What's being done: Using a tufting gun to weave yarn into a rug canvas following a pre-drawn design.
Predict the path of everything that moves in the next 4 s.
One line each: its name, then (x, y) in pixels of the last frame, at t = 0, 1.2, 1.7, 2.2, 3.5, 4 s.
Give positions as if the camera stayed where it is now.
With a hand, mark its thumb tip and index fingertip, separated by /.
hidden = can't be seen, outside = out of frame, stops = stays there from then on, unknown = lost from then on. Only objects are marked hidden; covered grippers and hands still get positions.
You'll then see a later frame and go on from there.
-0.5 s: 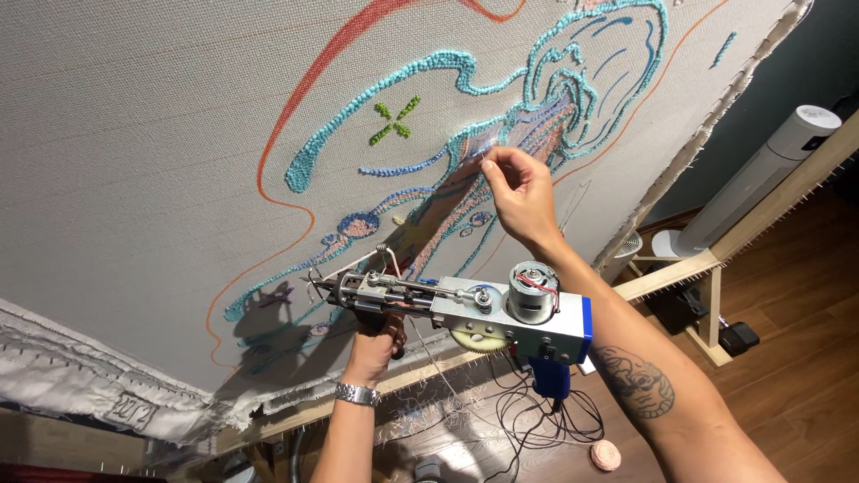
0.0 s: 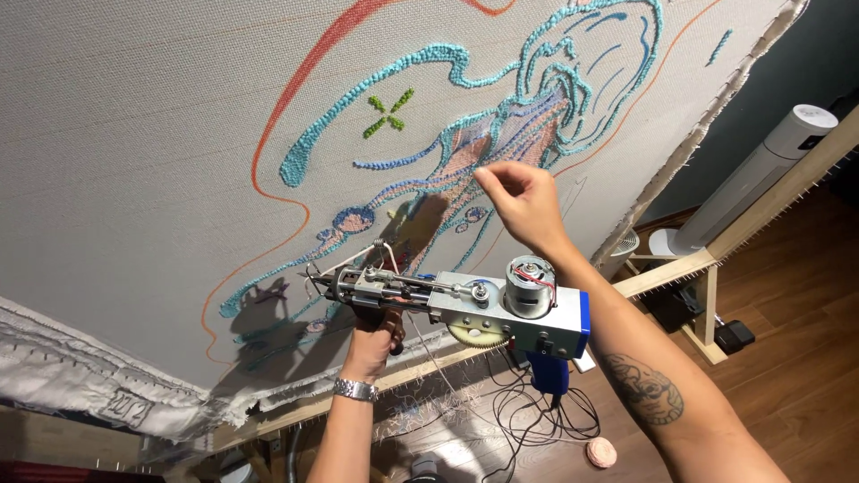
silver and blue tufting gun: (468, 307) (469, 302) (493, 285) (567, 310) (602, 315) (604, 314)
left hand: (392, 312)/(397, 305) (395, 311)/(400, 304) (420, 307)/(429, 294) (478, 316)/(485, 315) (508, 311)/(516, 309) (513, 313)/(523, 311)
right hand: (479, 179)/(477, 178) (492, 217)/(482, 208) (605, 294)/(595, 305) (614, 369)/(611, 362) (644, 373)/(641, 381) (650, 377)/(644, 370)

